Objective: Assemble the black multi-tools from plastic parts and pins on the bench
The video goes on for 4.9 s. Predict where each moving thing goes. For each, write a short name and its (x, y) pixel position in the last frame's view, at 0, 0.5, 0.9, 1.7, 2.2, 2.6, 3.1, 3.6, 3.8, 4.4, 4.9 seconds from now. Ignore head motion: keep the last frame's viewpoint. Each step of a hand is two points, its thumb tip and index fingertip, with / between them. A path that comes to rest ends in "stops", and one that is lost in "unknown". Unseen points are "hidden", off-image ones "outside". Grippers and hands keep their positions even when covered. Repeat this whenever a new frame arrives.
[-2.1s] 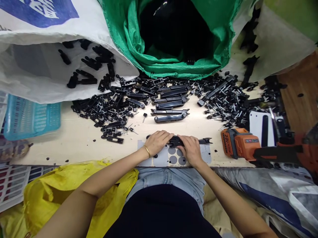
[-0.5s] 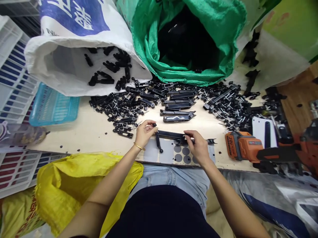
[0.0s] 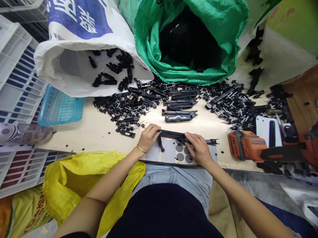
black folding multi-tool assembly: (180, 137) (181, 137) (182, 137) (181, 137) (181, 138) (180, 138) (188, 139) (187, 143) (187, 144) (182, 142) (187, 141)
left hand: (159, 130)/(161, 128) (156, 131)/(157, 133) (163, 152)/(175, 131) (165, 144)/(164, 145) (164, 146)/(163, 146) (170, 146)/(173, 135) (179, 146)/(181, 138) (185, 140)/(188, 148) (183, 140)/(190, 146) (180, 137)/(186, 146) (186, 167)/(185, 136)
right hand: (188, 144)/(184, 133) (185, 143)/(187, 132) (185, 143)/(183, 132) (185, 142)/(184, 133) (185, 142)/(183, 133) (184, 143)/(180, 133) (199, 130)/(196, 129) (196, 129)/(191, 135) (193, 130)/(187, 136) (191, 127)/(186, 134) (199, 123)/(194, 129)

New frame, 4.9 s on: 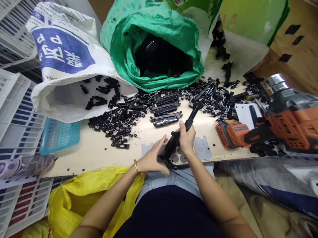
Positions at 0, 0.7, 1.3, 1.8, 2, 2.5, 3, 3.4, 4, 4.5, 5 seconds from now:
black folding multi-tool assembly: (175, 140) (171, 163) (169, 156) (175, 136) (169, 131) (169, 125) (166, 126) stops
long black plastic tool body: hidden hidden hidden hidden hidden (178, 69) (178, 139) (172, 139) (173, 145) stops
short black ball-end link: hidden hidden hidden hidden hidden hidden (134, 108) (149, 148) (162, 144) (165, 142) (165, 141)
left hand: (174, 165)/(171, 136) (157, 162)/(162, 154) (161, 163)/(164, 167) (175, 138)/(173, 125) (176, 134)/(175, 125) (168, 126)/(171, 114) (132, 107)/(134, 105) (144, 142)/(149, 145) (165, 146)/(161, 142) (167, 144)/(166, 138) (166, 141)/(165, 137)
right hand: (179, 121)/(178, 128) (182, 169)/(190, 163) (175, 164)/(185, 171) (173, 127)/(172, 122) (187, 102)/(187, 102) (175, 68)/(177, 67) (189, 139)/(185, 136) (175, 144)/(175, 138) (175, 148)/(172, 139) (174, 148)/(171, 137) (172, 146)/(168, 136)

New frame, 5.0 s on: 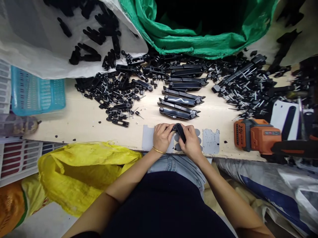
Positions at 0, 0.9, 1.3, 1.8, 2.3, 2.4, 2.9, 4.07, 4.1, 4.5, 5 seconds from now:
long black plastic tool body: (181, 133) (180, 134) (180, 134) (185, 142) (187, 144) (188, 138) (183, 136) (184, 149) (183, 149) (177, 134) (179, 136)
short black ball-end link: (173, 129) (172, 130) (172, 129) (174, 129) (174, 126) (176, 131) (186, 165) (180, 177) (180, 177) (162, 150) (163, 149)
black forked plastic arm: (238, 73) (238, 73) (238, 73) (238, 73) (268, 57) (254, 77) (203, 118) (209, 131) (210, 131) (203, 134) (206, 136)
left hand: (175, 130)/(174, 124) (174, 130)/(177, 123) (174, 129)/(177, 123) (174, 132)/(177, 121) (186, 139)/(189, 141) (186, 138)/(188, 136) (191, 143)/(188, 136) (179, 154)/(182, 148) (179, 153)/(182, 146) (177, 140)/(183, 128) (178, 138)/(184, 130)
right hand: (181, 137)/(178, 123) (180, 138)/(177, 124) (181, 138)/(178, 124) (217, 109)/(214, 115) (244, 68)/(252, 75) (239, 84)/(248, 90) (196, 124)/(197, 127) (203, 130)/(196, 141) (204, 130)/(196, 140) (198, 144)/(201, 147) (181, 140)/(185, 130)

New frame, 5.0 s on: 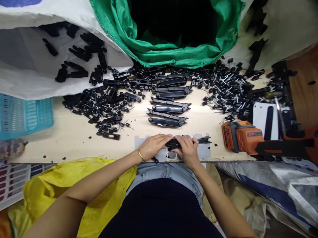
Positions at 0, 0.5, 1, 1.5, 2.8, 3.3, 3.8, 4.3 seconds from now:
long black plastic tool body: (170, 143) (171, 142) (166, 137) (161, 137) (162, 136) (175, 151) (173, 161) (175, 160)
short black ball-end link: (155, 159) (153, 158) (152, 153) (150, 147) (151, 147) (168, 177) (177, 186) (177, 187)
black forked plastic arm: (195, 141) (194, 136) (192, 136) (191, 138) (195, 139) (205, 141) (199, 132) (196, 131)
black-headed metal pin: hidden hidden (204, 93) (185, 134) hidden hidden hidden hidden
black-headed metal pin: (128, 125) (128, 125) (128, 125) (132, 131) hidden hidden hidden hidden
left hand: (168, 146)/(173, 138) (165, 141)/(174, 137) (157, 139)/(164, 134) (132, 132)/(135, 128) (147, 137)/(151, 129) (168, 155)/(168, 152) (178, 151)/(182, 148) (178, 145)/(184, 143)
right hand: (172, 147)/(174, 137) (175, 148)/(175, 138) (203, 86)/(207, 84) (186, 133)/(187, 131) (174, 138)/(176, 137) (198, 141)/(190, 141) (188, 138)/(182, 144) (184, 140)/(178, 146)

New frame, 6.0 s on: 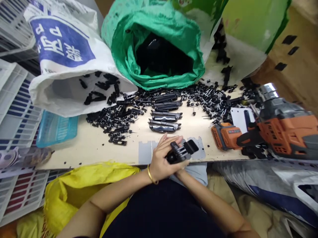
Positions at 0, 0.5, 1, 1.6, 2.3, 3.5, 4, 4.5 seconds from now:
long black plastic tool body: (179, 153) (166, 142) (162, 143) stops
black forked plastic arm: (186, 149) (166, 140) (169, 139) stops
orange cordless impact driver: (266, 131) (267, 134) (215, 107) (184, 98) hidden (177, 129) (180, 140) (189, 132)
left hand: (189, 165)/(186, 142) (177, 155)/(177, 138) (183, 109)/(173, 96) (183, 109)/(175, 104) (183, 109)/(179, 99) (183, 131)/(177, 119) (175, 137)/(172, 124) unknown

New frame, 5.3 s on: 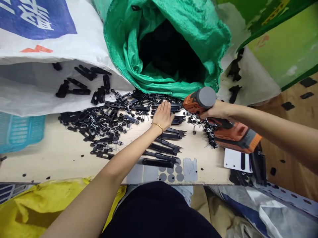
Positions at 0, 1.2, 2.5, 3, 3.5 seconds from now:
orange cordless impact driver: (218, 116) (218, 151) (211, 198) (210, 204) (278, 203)
left hand: (174, 115)/(170, 103) (171, 129)/(173, 116) (162, 159)/(166, 146) (163, 160)/(167, 148) (171, 170)/(172, 167)
right hand: (201, 118)/(198, 115) (203, 155)/(194, 146) (198, 203)/(189, 186) (201, 209)/(191, 187) (252, 188)/(255, 180)

